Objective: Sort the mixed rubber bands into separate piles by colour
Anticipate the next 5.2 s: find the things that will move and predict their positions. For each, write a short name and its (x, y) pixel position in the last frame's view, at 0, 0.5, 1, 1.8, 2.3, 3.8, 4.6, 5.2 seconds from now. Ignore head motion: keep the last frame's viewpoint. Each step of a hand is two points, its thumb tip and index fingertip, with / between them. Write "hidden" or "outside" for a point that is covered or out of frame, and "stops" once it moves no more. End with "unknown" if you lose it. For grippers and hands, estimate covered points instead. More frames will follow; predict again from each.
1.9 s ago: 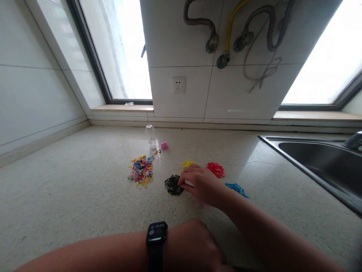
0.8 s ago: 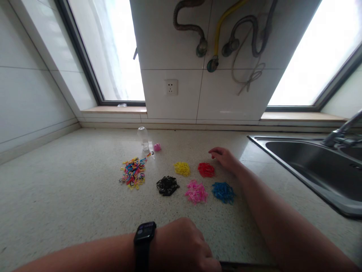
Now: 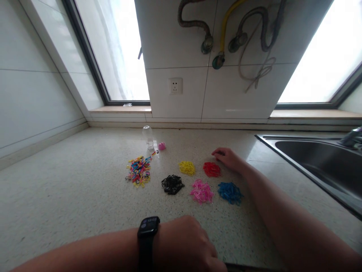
pink rubber band: hidden hidden hidden hidden (197, 161) (202, 163) (196, 160) (205, 150)
left hand: outside/(209, 269) (174, 167)/(175, 167) (150, 160)/(149, 156) (164, 159)/(162, 162) (191, 163)/(189, 167) (191, 158)/(189, 166) stops
right hand: (215, 155)/(212, 156) (215, 155)/(212, 156) (215, 155)/(212, 156) (215, 155)/(212, 156) (215, 156)/(211, 156) (203, 156)/(201, 160) (199, 161)/(200, 163) (207, 154)/(203, 160)

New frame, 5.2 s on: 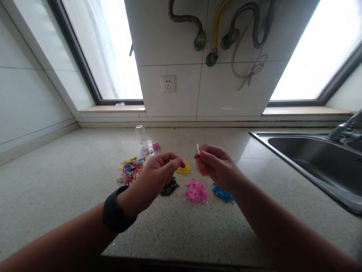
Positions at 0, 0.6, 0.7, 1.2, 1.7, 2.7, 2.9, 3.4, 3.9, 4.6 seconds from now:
pink rubber band: (198, 149) (188, 162) (188, 161) (185, 162) (197, 184) hidden hidden hidden hidden hidden
left hand: (183, 159)/(182, 168) (186, 160)/(185, 165) (185, 159)/(184, 164) (183, 159)/(186, 165) (195, 187)/(195, 186) outside/(200, 262) outside/(198, 263) (212, 271)/(200, 261) outside/(210, 268) outside/(206, 270)
right hand: (200, 153)/(196, 159) (189, 167)/(193, 165) (191, 163)/(193, 166) (202, 145)/(198, 158) (203, 143)/(200, 154) (203, 145)/(201, 155) (200, 149)/(199, 158) (197, 153)/(196, 160) (177, 166)/(178, 167) (143, 173)/(146, 172)

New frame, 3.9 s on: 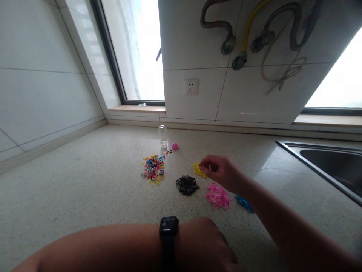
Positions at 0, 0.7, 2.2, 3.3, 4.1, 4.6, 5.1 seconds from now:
pink rubber band: hidden hidden (194, 155) (235, 159) (242, 162) (242, 159) (239, 163)
right hand: (200, 169)/(200, 170) (165, 171)/(166, 170) (199, 157)/(198, 161) (240, 163)/(235, 165) (240, 167)/(241, 168) (237, 163)/(241, 155) (240, 161)/(238, 160)

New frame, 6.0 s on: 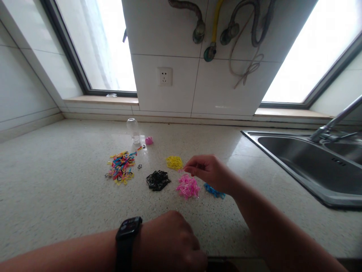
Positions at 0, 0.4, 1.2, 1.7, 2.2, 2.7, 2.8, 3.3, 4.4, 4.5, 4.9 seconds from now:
pink rubber band: (182, 171) (180, 182) hidden hidden hidden hidden hidden hidden hidden hidden hidden
left hand: outside/(188, 264) outside/(188, 263) outside/(187, 264) outside/(187, 262) (177, 193)/(166, 195) (130, 150)/(125, 152) (128, 152)/(125, 153) (130, 157)/(128, 157) (133, 154)/(131, 155) (134, 152)/(131, 154) (134, 146)/(132, 149)
right hand: (185, 170)/(185, 173) (182, 181)/(184, 183) (199, 152)/(201, 159) (206, 146)/(204, 152) (205, 147)/(204, 153) stops

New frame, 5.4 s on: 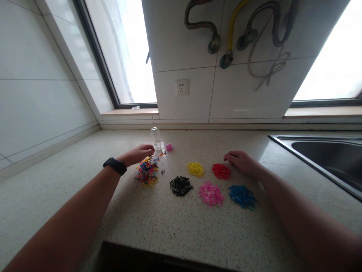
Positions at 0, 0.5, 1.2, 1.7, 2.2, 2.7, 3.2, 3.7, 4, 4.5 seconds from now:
pink rubber band: hidden hidden (171, 148) (201, 160) (213, 173) (214, 171) (204, 165) (207, 166) (206, 166) (205, 163)
left hand: (156, 154)/(157, 153) (157, 153)/(158, 151) (170, 146)/(168, 149) (195, 161)/(197, 159) (211, 180)/(212, 173) (210, 179)/(209, 175) (206, 164)/(208, 175) (205, 167)/(205, 176) (206, 170)/(203, 174) (204, 170)/(205, 168)

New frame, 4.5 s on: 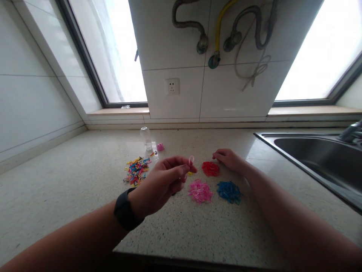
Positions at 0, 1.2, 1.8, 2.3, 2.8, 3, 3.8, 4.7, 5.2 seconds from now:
pink rubber band: (191, 161) (181, 165) (190, 164) (189, 162) (176, 163) (175, 163) (193, 188) hidden hidden
left hand: (190, 168)/(191, 166) (180, 166)/(179, 169) (186, 171)/(188, 170) (188, 165)/(187, 169) (177, 164)/(174, 167) (177, 164)/(175, 167) (192, 191)/(193, 189) (192, 199)/(192, 199) (191, 198)/(189, 202)

